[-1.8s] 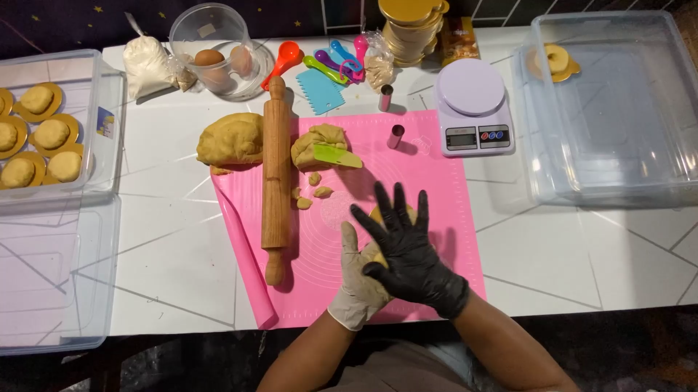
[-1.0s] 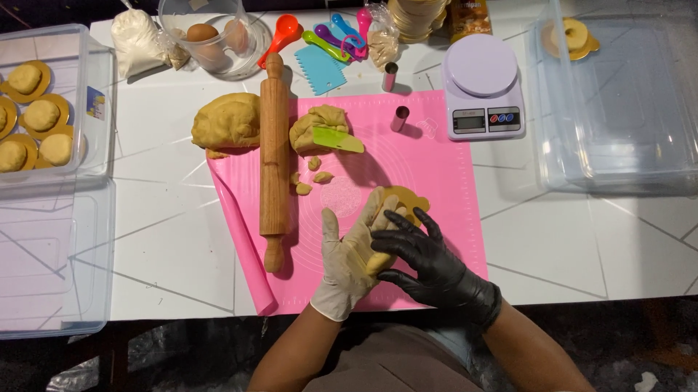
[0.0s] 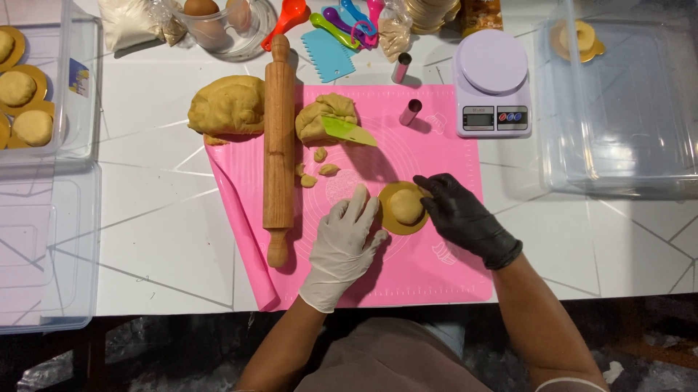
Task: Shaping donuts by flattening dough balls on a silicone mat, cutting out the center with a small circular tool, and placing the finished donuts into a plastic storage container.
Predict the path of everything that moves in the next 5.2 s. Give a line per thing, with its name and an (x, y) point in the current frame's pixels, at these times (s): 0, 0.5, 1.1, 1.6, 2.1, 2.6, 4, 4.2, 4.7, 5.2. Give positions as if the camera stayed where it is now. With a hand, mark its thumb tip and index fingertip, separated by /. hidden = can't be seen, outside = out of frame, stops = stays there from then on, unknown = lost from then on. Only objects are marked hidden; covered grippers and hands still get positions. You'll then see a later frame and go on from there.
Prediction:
left hand: (385, 233)/(376, 199) (390, 230)/(380, 194) (398, 228)/(397, 173) (400, 238)/(380, 186) (412, 221)/(385, 183) (417, 221)/(386, 182) (395, 222)/(388, 186) (390, 225)/(384, 189) (390, 224)/(388, 188) (391, 222)/(391, 188)
right hand: (419, 198)/(419, 181) (405, 227)/(388, 184) (411, 223)/(434, 190) (458, 198)/(462, 157) (420, 185)/(436, 142) (449, 176)/(442, 143) (459, 187)/(453, 153) (480, 189)/(475, 160) (453, 199)/(458, 179) (452, 185)/(438, 151)

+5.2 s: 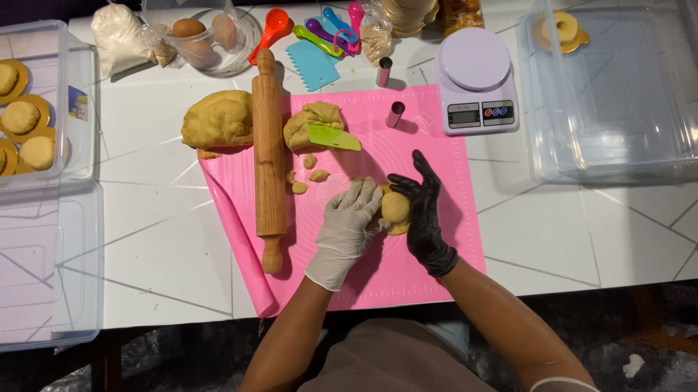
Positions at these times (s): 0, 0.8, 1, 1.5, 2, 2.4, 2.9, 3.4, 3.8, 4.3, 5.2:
left hand: (384, 224)/(381, 191) (380, 227)/(371, 195) (379, 228)/(371, 195) (378, 227)/(370, 195) (379, 227)/(369, 194) (375, 226)/(368, 197) (375, 229)/(368, 205) (382, 238)/(375, 215) (378, 242)/(373, 219) (377, 241)/(373, 215) (371, 233)/(368, 211)
right hand: (432, 184)/(421, 151) (384, 250)/(386, 205) (389, 247)/(390, 203) (385, 248)/(389, 205) (382, 248)/(387, 204) (400, 230)/(408, 190) (434, 220)/(431, 202) (422, 188)/(418, 181) (396, 228)/(395, 197) (379, 232)/(389, 201) (380, 231)/(389, 198)

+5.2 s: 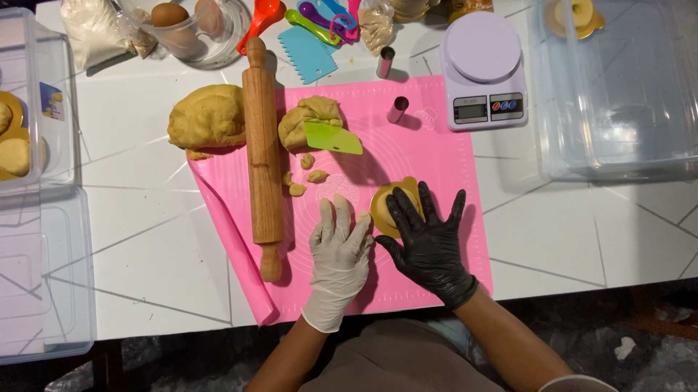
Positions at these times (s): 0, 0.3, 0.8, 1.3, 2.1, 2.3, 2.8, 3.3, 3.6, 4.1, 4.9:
right hand: (380, 234)/(389, 199) (381, 245)/(390, 208) (375, 240)/(383, 210) (379, 236)/(386, 202) (396, 232)/(396, 198) (398, 229)/(395, 197) (384, 223)/(383, 195) (379, 242)/(382, 211) (386, 247)/(384, 219) (392, 242)/(394, 216) (372, 242)/(380, 214)

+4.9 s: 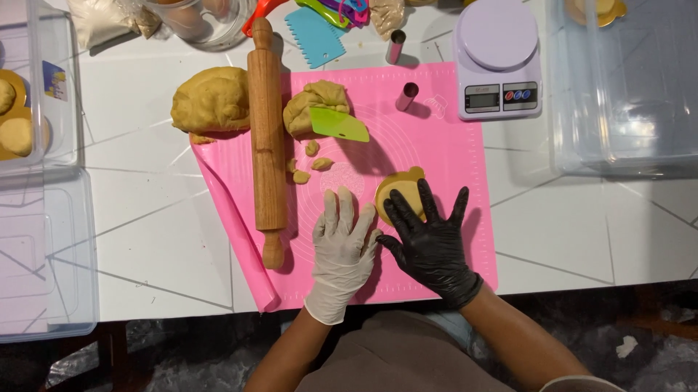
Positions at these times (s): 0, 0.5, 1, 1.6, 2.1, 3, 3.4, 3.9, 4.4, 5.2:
right hand: (377, 231)/(387, 203) (386, 219)/(381, 198) (400, 211)/(391, 191) (412, 211)/(403, 186) (413, 224)/(407, 199) (399, 230)/(394, 210) (381, 230)/(386, 207) (390, 217)/(386, 201) (399, 206)/(394, 189) (410, 208)/(401, 186)

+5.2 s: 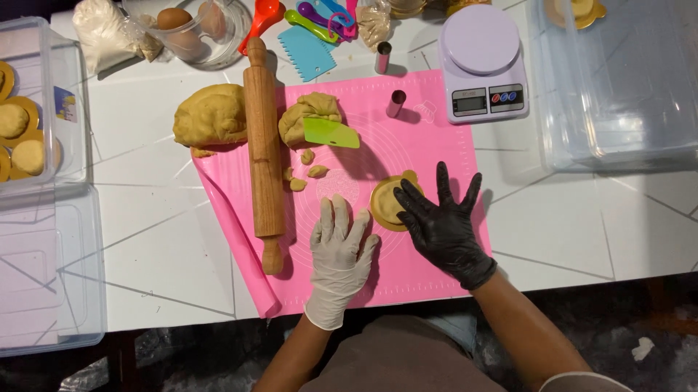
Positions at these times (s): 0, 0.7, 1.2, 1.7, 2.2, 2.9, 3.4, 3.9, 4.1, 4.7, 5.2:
right hand: (404, 210)/(394, 189) (409, 212)/(400, 189) (401, 232)/(399, 210) (395, 222)/(392, 204) (384, 233)/(383, 207) (386, 217)/(382, 194) (392, 213)/(386, 189) (401, 205)/(392, 185) (399, 204)/(393, 184) (379, 217)/(377, 195) (381, 231)/(376, 206)

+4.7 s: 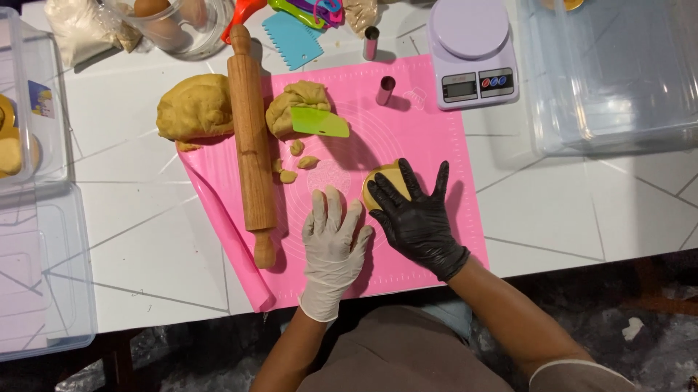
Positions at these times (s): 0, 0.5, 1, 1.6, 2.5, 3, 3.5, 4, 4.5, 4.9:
right hand: (372, 207)/(369, 185) (374, 221)/(369, 196) (390, 218)/(384, 193) (404, 212)/(395, 191) (379, 222)/(377, 197) (370, 217)/(367, 195) (381, 196)/(373, 182) (385, 192)/(380, 177) (387, 196)/(383, 186) (385, 189)/(384, 179)

